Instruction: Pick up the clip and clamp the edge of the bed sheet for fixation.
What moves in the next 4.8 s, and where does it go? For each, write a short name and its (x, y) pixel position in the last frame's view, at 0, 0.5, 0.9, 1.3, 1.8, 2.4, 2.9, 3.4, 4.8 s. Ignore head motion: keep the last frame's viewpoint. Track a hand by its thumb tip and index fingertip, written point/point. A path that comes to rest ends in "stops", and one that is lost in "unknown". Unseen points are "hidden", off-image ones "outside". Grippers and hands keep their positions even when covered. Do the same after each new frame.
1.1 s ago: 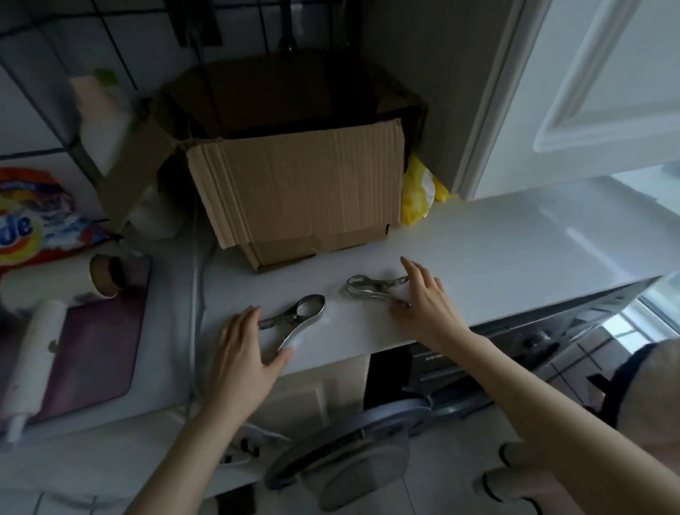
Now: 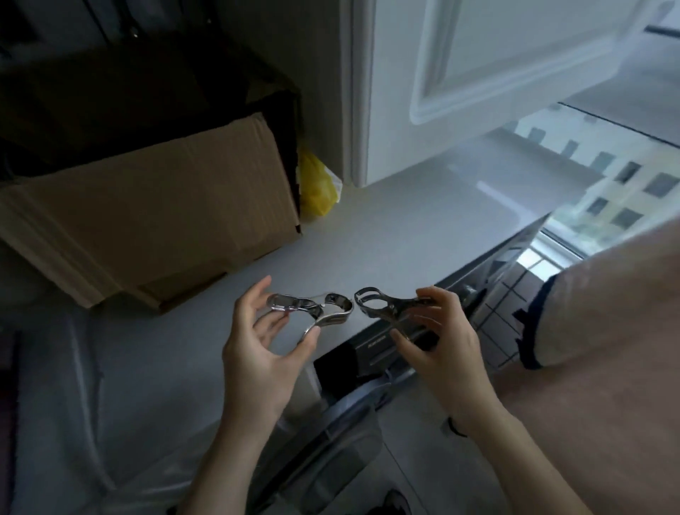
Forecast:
stainless steel clip: (316, 309) (441, 378) (636, 514) outside outside hidden hidden hidden hidden
stainless steel clip: (390, 306) (542, 440) outside outside hidden hidden hidden hidden hidden
left hand: (320, 334)/(279, 278) (437, 411)/(425, 349) outside/(639, 482) outside unknown
right hand: (389, 334)/(414, 293) (520, 455)/(590, 424) outside outside unknown

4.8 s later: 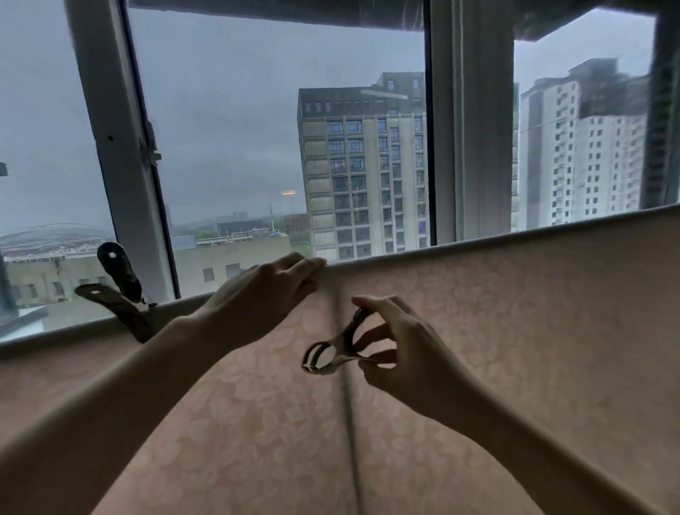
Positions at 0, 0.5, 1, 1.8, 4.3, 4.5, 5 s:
stainless steel clip: (337, 351) (444, 334) (547, 316) (636, 316) outside outside outside

